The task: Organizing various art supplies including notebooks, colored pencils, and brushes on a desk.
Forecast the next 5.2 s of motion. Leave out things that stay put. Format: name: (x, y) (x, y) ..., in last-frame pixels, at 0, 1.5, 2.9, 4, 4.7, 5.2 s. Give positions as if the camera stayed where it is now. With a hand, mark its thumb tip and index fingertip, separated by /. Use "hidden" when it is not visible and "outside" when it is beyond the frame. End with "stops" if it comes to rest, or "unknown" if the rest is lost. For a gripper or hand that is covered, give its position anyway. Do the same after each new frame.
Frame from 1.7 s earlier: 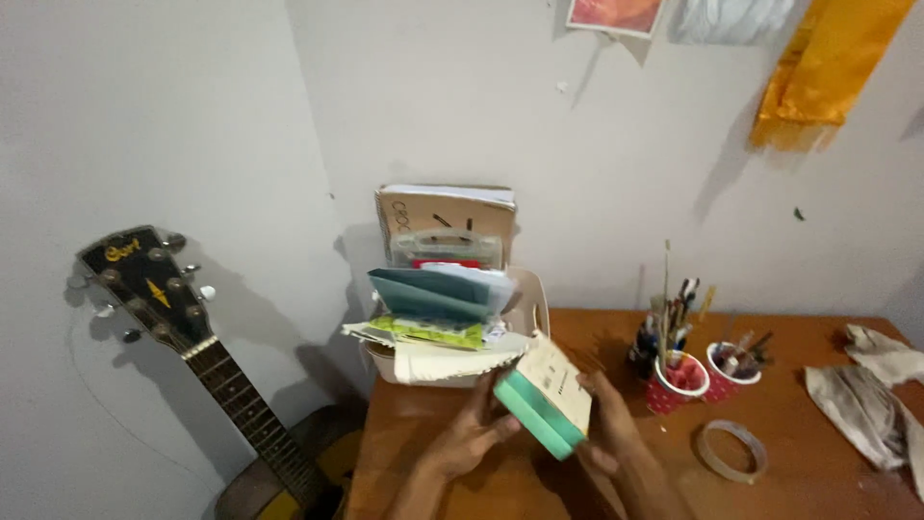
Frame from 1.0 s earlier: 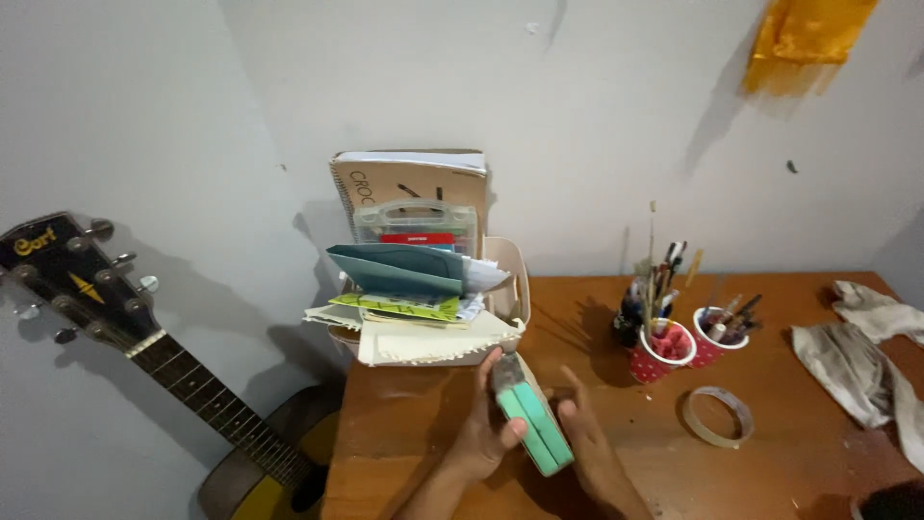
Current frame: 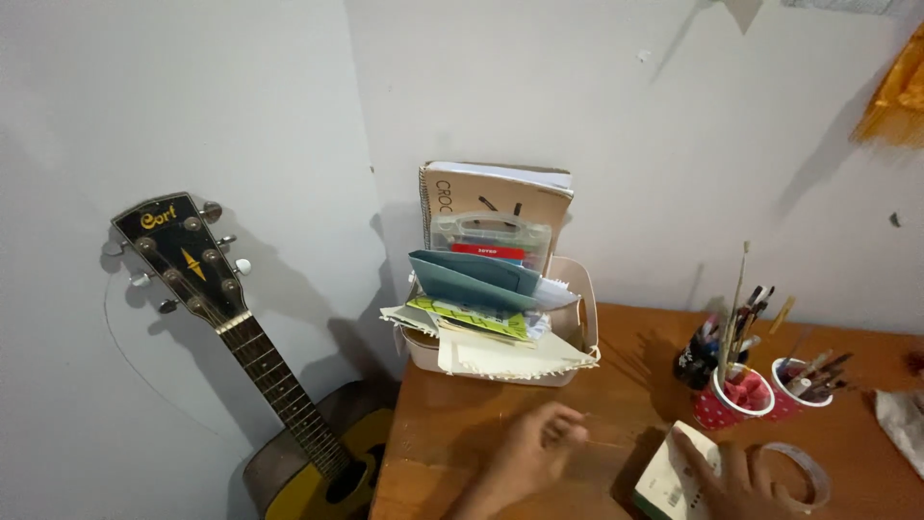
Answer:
stack of papers and folders: (485, 318) (470, 277) (492, 261) (489, 256) (494, 244) (513, 203)
left hand: (587, 445)/(581, 420) (442, 297)/(404, 281) (414, 302)/(421, 279) (417, 291)/(430, 272) (422, 276)/(430, 264) (429, 253)/(438, 230)
right hand: (697, 475)/(679, 422) (509, 298)/(512, 279) (526, 285)/(531, 283) (526, 279)/(533, 277) (528, 277)/(538, 271) (552, 245)/(568, 233)

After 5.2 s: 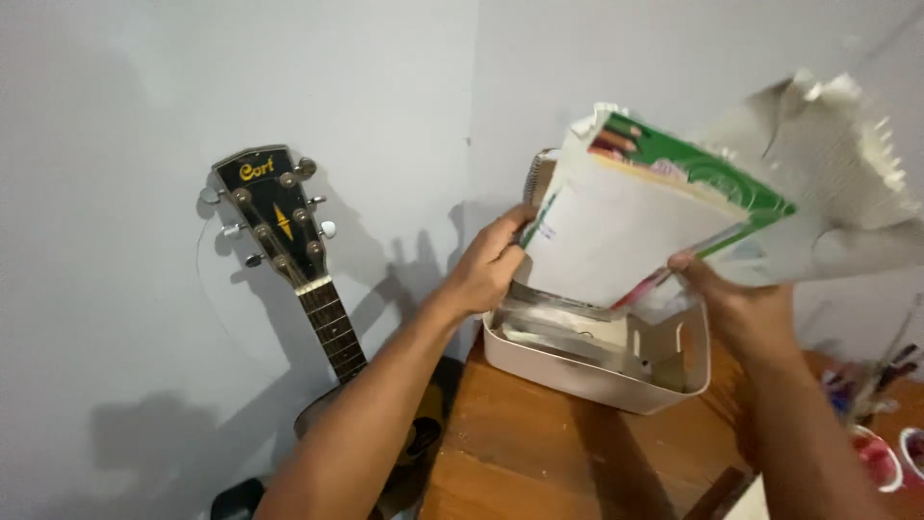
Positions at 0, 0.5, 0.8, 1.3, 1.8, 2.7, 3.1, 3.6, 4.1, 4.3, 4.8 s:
stack of papers and folders: (679, 209) (628, 425) (555, 500) (556, 501) (487, 475) stops
clear oil pastel case: (560, 311) (560, 311) (560, 311) (560, 311) (583, 282) outside outside (616, 514) stops
brown spiral croquis sketchbook: (543, 176) (543, 176) (543, 176) (543, 176) (543, 176) (543, 176) (543, 176) (543, 176) (857, 233) (719, 420) outside
left hand: (526, 244)/(539, 220) (561, 454)/(521, 354) outside/(471, 454) (493, 479)/(469, 450) (471, 425)/(474, 420) (482, 448)/(483, 440) (486, 455)/(486, 445) (479, 448)/(481, 443) (487, 444)/(489, 444) (480, 446)/(486, 449) (445, 419)/(454, 419)
right hand: (679, 264)/(698, 252) (675, 437)/(690, 406) outside/(640, 488) (610, 501)/(656, 458) (585, 269)/(603, 208) (784, 439)/(788, 400) (635, 505)/(613, 448) (655, 413)/(656, 361) outside (848, 326)/(848, 331) (658, 478)/(661, 476)

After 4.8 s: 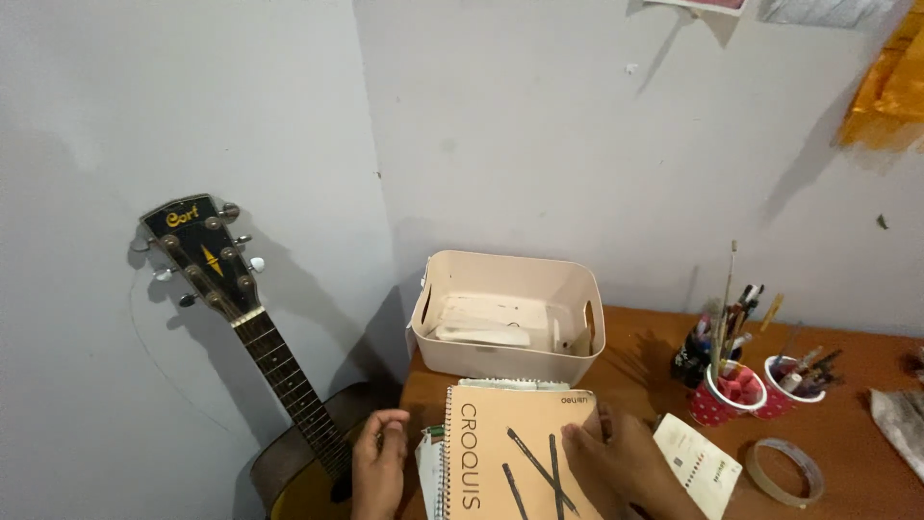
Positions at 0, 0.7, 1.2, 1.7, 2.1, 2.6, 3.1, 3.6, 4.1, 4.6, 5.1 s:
brown spiral croquis sketchbook: (523, 469) (525, 443) stops
clear zip bag of bookmarks: (484, 334) (484, 334) (484, 334) (495, 308) (496, 304) (524, 276) (662, 438) (589, 410) stops
bundle of colored pencils: hidden (480, 360) (480, 360) (480, 360) (480, 360) (480, 360) (480, 360) (480, 360) (475, 355) (473, 346) (496, 304)
left hand: (397, 419)/(407, 419) (434, 346)/(419, 320) (422, 374)/(409, 330) stops
right hand: (573, 419)/(581, 419) (600, 339)/(605, 319) (560, 355)/(538, 295) (549, 319)/(540, 304) (546, 298)/(538, 307) (585, 282)/(576, 283) (692, 410)/(687, 410) (544, 344)/(544, 332) (523, 360)/(512, 326) (490, 362)/(484, 335) (515, 321)/(512, 302)

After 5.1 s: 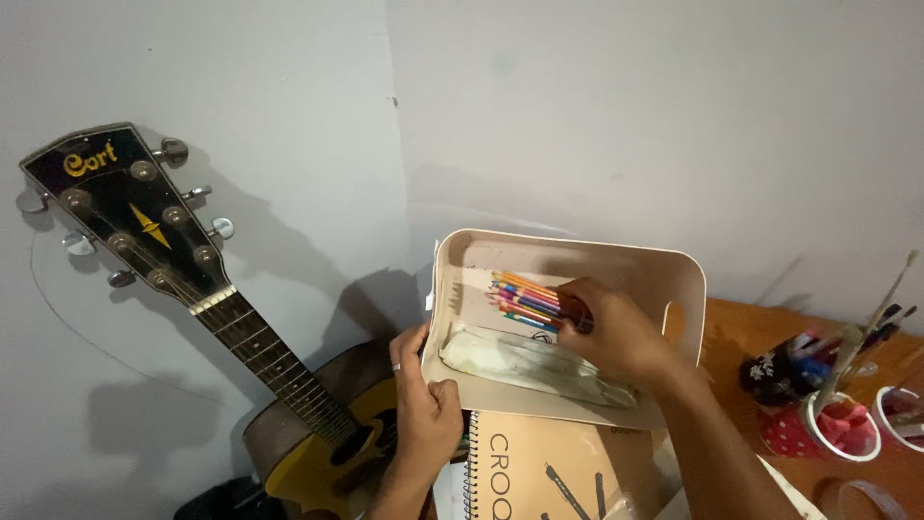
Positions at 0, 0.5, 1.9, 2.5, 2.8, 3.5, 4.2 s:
beige plastic basket: (564, 328) (572, 326) (570, 330) (560, 335) (557, 333) (544, 331) (552, 334)
bundle of colored pencils: (541, 305) (550, 317) (539, 366) stops
left hand: (440, 381)/(428, 323) (437, 381)/(427, 323) (441, 377)/(428, 322) (441, 378)/(426, 324) (443, 378)/(427, 324) (444, 377)/(425, 321) (440, 332)/(427, 292)
right hand: (564, 329)/(559, 298) (564, 343)/(565, 305) (556, 395)/(535, 354) (639, 370)/(620, 321) (626, 355)/(605, 329) (564, 354)/(566, 340) (658, 349)/(689, 309)

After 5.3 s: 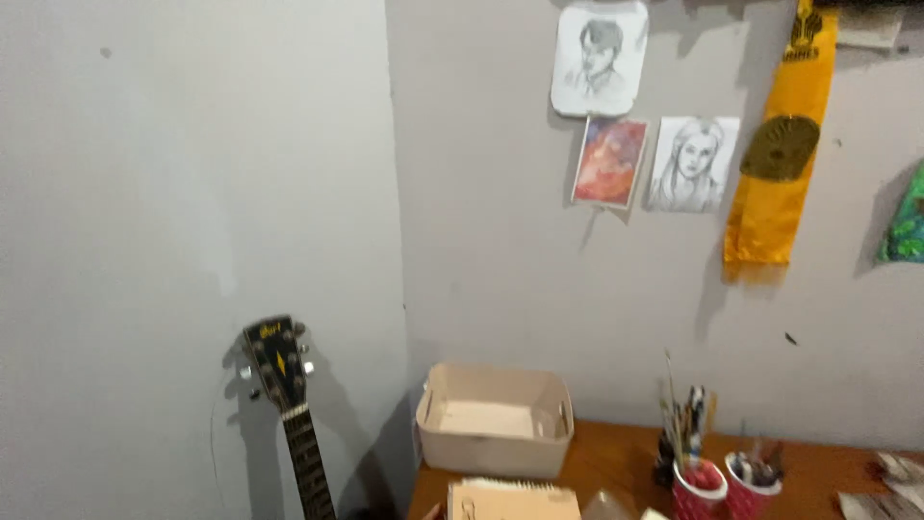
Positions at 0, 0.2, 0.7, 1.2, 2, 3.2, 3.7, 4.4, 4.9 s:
clear zip bag of bookmarks: (606, 508) outside outside outside (562, 485) (525, 345) (522, 370) (541, 355) (528, 347)
left hand: (430, 486)/(420, 464) outside/(436, 497) (422, 517)/(437, 519) outside (459, 427)/(462, 414) (521, 378)/(523, 366) (507, 368)/(518, 372) (529, 394)/(499, 346) (514, 392)/(512, 363)
right hand: outside/(606, 495) outside/(595, 513) outside outside (568, 438)/(571, 442) (539, 389)/(540, 377) (573, 377)/(578, 364) (571, 380)/(572, 376) (553, 389)/(544, 379)

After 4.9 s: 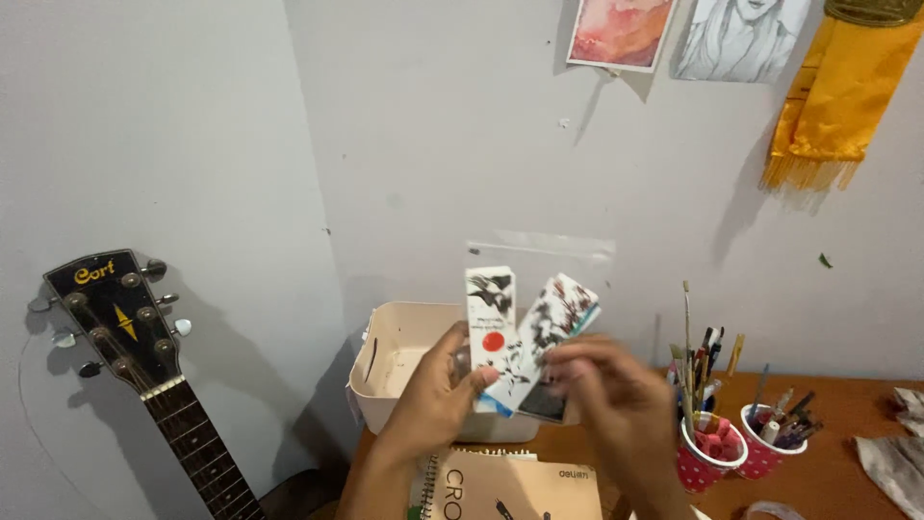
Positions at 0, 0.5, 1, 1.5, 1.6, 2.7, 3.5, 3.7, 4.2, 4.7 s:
brown spiral croquis sketchbook: (517, 493) (517, 493) (517, 493) (517, 493) (517, 493) (517, 493) (534, 479) (559, 464) (532, 396) (516, 354)
clear zip bag of bookmarks: (531, 329) (529, 324) (529, 325) (532, 327) (542, 337) (576, 391) (576, 391) hidden hidden hidden
left hand: (498, 372)/(492, 327) (502, 367)/(501, 326) (499, 370)/(499, 323) (487, 343)/(491, 332) (485, 343)/(480, 334) (508, 395)/(499, 396) (503, 402)/(482, 386) (511, 419)/(498, 403) (473, 357)/(476, 338) (429, 325)/(445, 318)
right hand: (559, 374)/(544, 357) (554, 361)/(547, 367) (566, 355)/(548, 347) (577, 349)/(564, 340) (579, 350)/(564, 337) (602, 379)/(624, 343) (557, 439)/(551, 427) (585, 396)/(576, 397) (656, 335)/(668, 311) (607, 337)/(582, 322)

